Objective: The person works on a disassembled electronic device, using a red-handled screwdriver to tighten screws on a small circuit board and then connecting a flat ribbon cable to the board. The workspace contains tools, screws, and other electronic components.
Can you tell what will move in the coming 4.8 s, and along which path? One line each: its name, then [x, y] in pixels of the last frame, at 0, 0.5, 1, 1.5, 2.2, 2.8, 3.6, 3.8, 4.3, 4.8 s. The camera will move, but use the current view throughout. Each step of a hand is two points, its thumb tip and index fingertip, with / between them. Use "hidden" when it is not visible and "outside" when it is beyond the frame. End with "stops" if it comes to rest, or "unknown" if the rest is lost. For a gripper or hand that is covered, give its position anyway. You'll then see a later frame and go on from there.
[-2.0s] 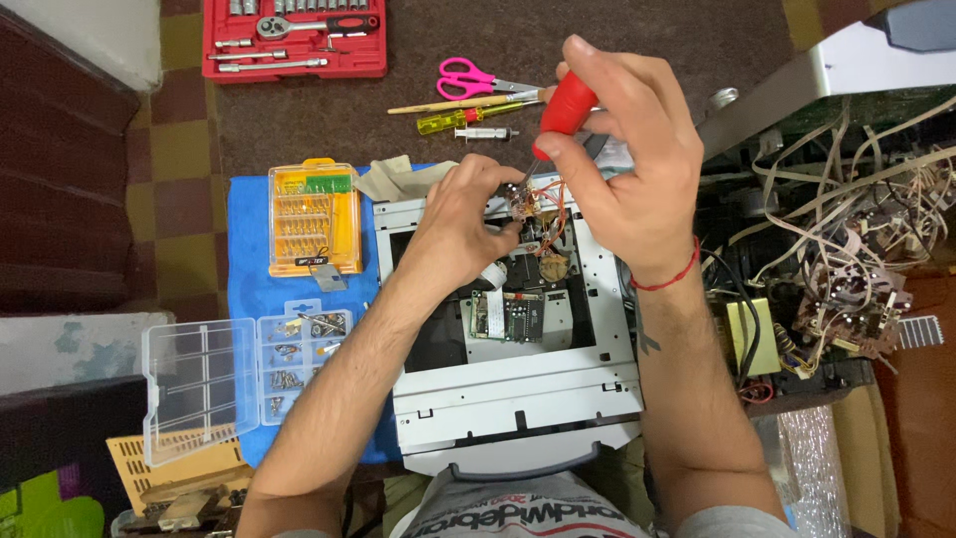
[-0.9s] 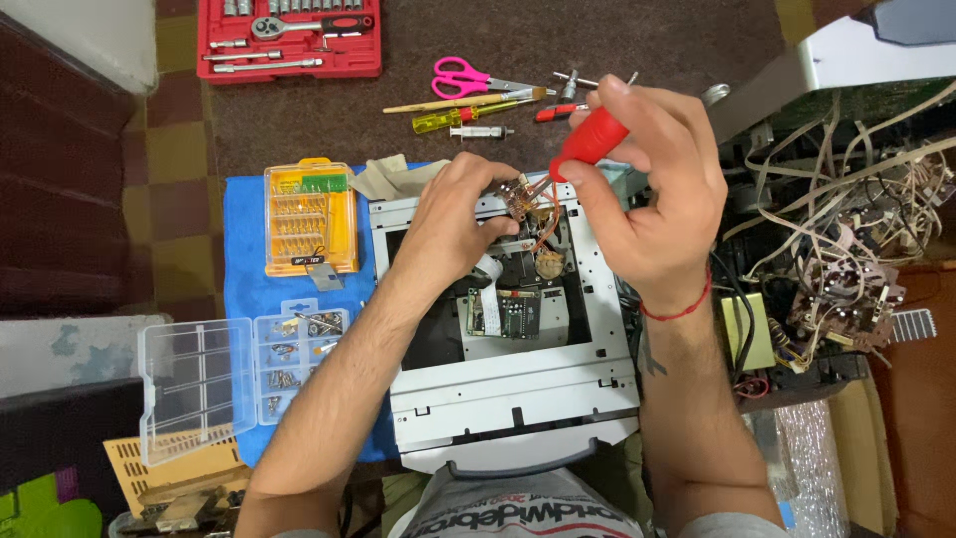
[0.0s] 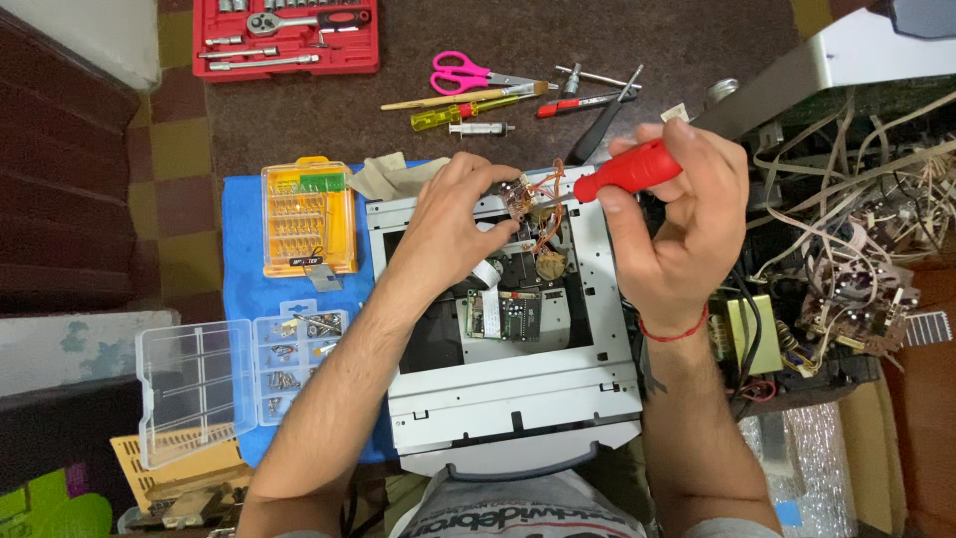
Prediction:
red-handled screwdriver: [617, 175] [622, 182] [623, 183] [648, 186] [663, 198] [635, 194] [632, 190] [636, 180] [632, 175] [624, 168]
right hand: [615, 183]/[674, 127] [624, 192]/[681, 146] [623, 195]/[685, 152] [658, 201]/[736, 164] [673, 216]/[762, 183] [635, 211]/[721, 181] [632, 205]/[718, 175] [634, 193]/[720, 159] [632, 188]/[710, 142] [626, 181]/[703, 133]

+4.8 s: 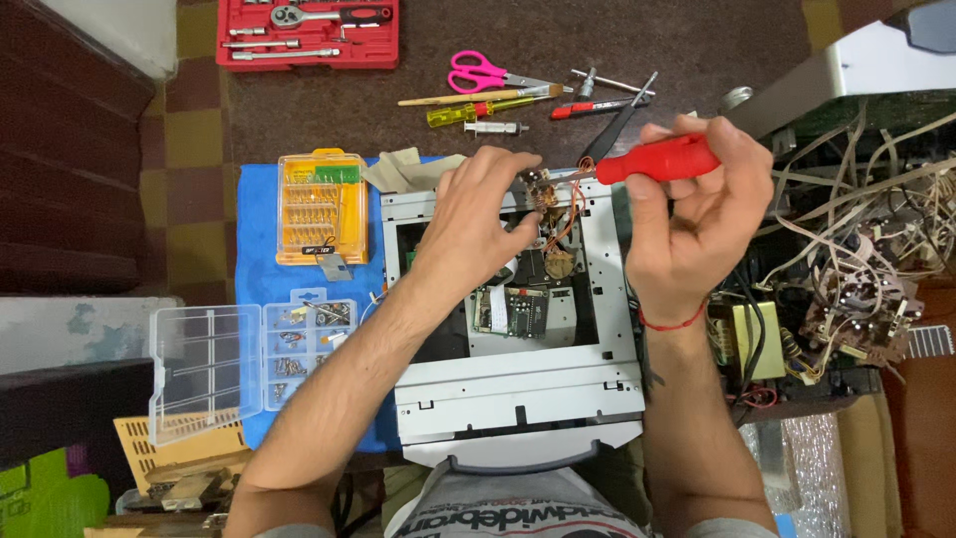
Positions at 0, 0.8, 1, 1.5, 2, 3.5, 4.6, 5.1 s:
red-handled screwdriver: [641, 163] [619, 166] [604, 162] [589, 143] [585, 135] [577, 123] stops
right hand: [642, 176]/[721, 129] [615, 179]/[676, 133] [601, 174]/[645, 121] [577, 157]/[612, 97] [570, 157]/[608, 88] [582, 148]/[602, 74] [573, 141]/[598, 75] [581, 129]/[589, 74]

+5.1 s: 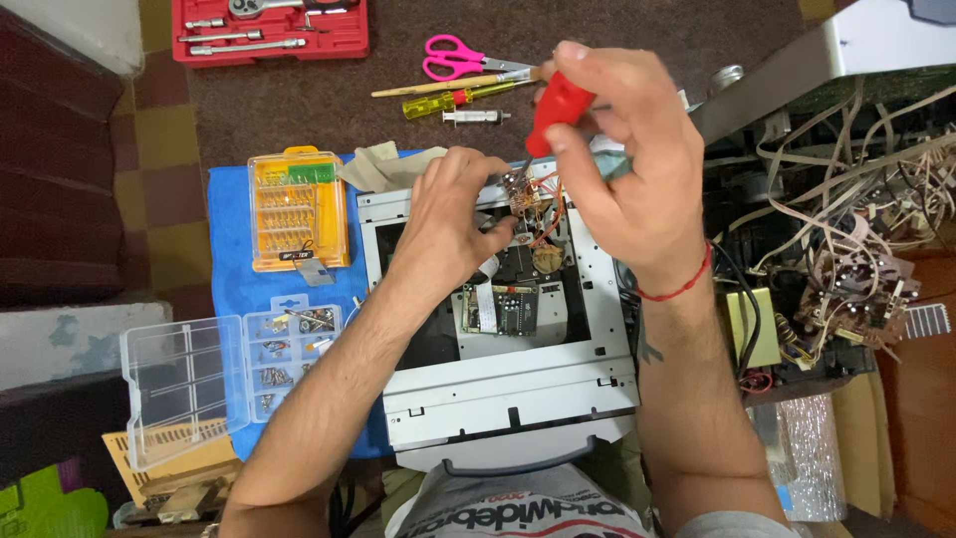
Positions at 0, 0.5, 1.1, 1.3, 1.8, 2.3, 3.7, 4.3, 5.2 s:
red-handled screwdriver: [556, 114] [551, 109] [541, 120] [534, 119] [545, 119] [543, 123] [544, 114] [540, 117] [535, 122]
right hand: [561, 123]/[565, 64] [544, 113]/[556, 54] [552, 131]/[536, 68] [520, 128]/[527, 73] [522, 117]/[550, 70] [564, 134]/[546, 79] [520, 120]/[551, 73] [552, 119]/[552, 74] [515, 130]/[549, 89]

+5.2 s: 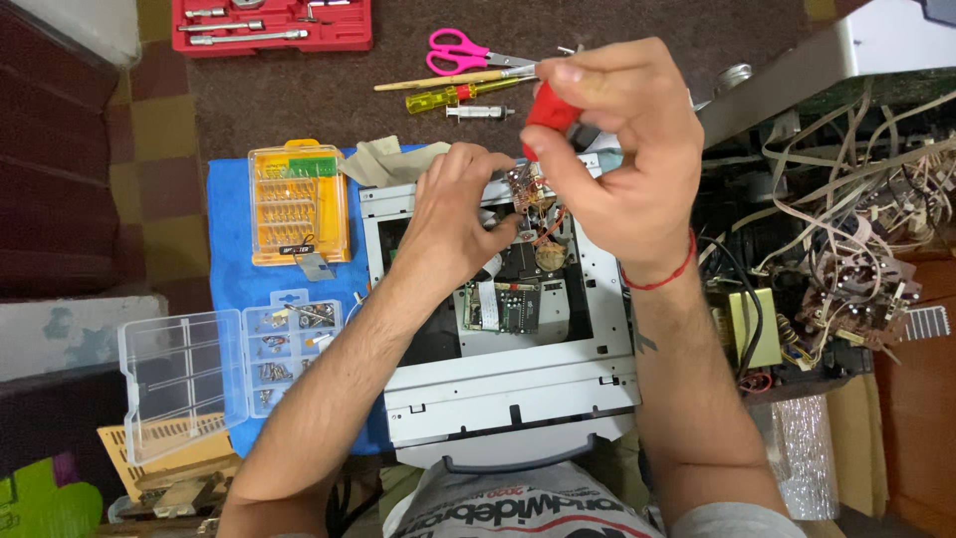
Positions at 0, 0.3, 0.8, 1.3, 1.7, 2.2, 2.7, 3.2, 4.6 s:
right hand: [527, 123]/[564, 81] [564, 118]/[576, 77] [564, 124]/[578, 80] [522, 125]/[562, 72] [523, 116]/[572, 70] [560, 118]/[580, 83] [559, 112]/[589, 86] [536, 121]/[578, 81] [531, 132]/[561, 72]

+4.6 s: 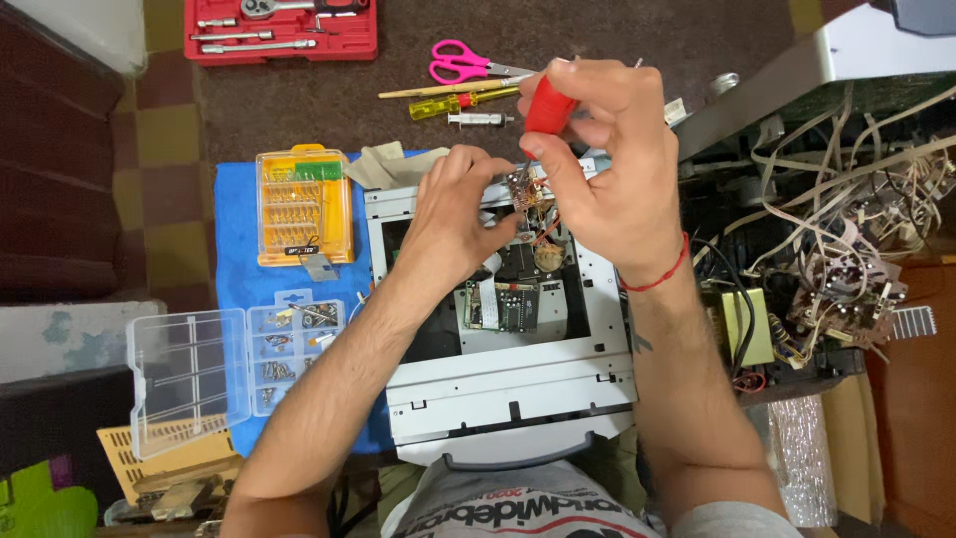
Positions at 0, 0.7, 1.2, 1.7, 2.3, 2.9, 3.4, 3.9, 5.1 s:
red-handled screwdriver: [545, 115] [626, 221] [617, 287] [648, 318] [662, 305] [620, 304] [564, 324] [592, 321] [588, 331]
green circuit board with white ribbon cable: [500, 305] [500, 305] [500, 305] [509, 313] [511, 310] [461, 277] [454, 271] [454, 329] [448, 301]
left hand: [516, 221]/[515, 172] [493, 210]/[503, 183] [460, 344]/[467, 332] [492, 324]/[477, 309] [510, 309]/[494, 307] [428, 271]/[421, 272] [406, 266]/[419, 254] [447, 315]/[449, 290] [440, 277]/[443, 267]
right hand: [530, 132]/[559, 76] [607, 247]/[678, 211] [625, 322]/[697, 305] [675, 355]/[719, 361] [696, 341]/[734, 352] [637, 333]/[671, 347] [584, 357]/[601, 374] [616, 354]/[631, 378] [617, 365]/[605, 371]

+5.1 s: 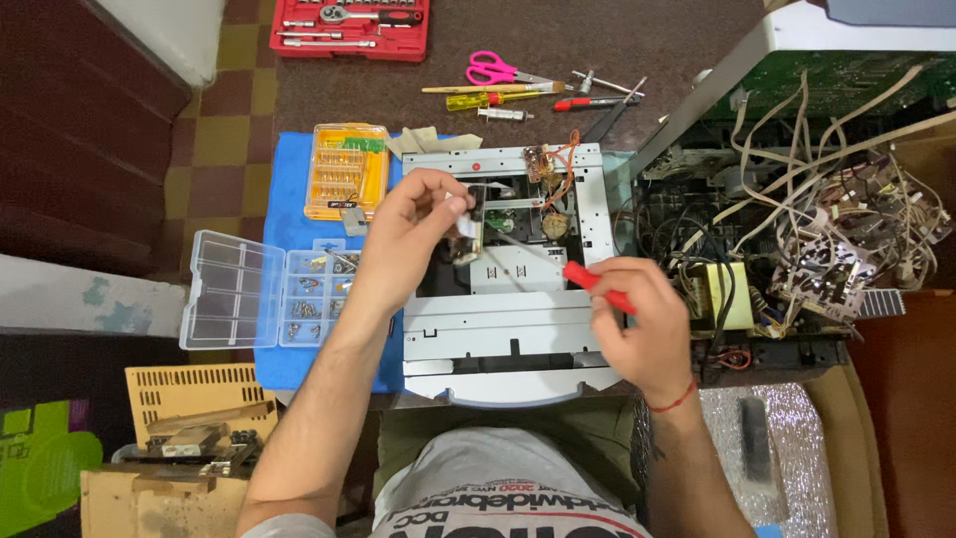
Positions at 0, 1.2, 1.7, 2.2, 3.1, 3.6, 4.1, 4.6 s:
red-handled screwdriver: [583, 278] [557, 282] stops
green circuit board with white ribbon cable: [463, 239] [542, 240] [580, 208] [585, 195] [583, 190] [574, 199] [554, 223] [558, 217]
left hand: [460, 201]/[463, 193] [503, 214]/[526, 197] [484, 190]/[506, 172] [538, 210]/[550, 160] [540, 211]/[552, 150] [556, 248]/[552, 157] [543, 268]/[537, 192] [544, 259]/[540, 185]
right hand: [605, 294]/[593, 296] [543, 267]/[562, 198] [617, 222]/[612, 189] [633, 202]/[627, 166] [624, 195]/[634, 166] [586, 223]/[604, 209] [566, 257]/[589, 224] [569, 253]/[577, 207]

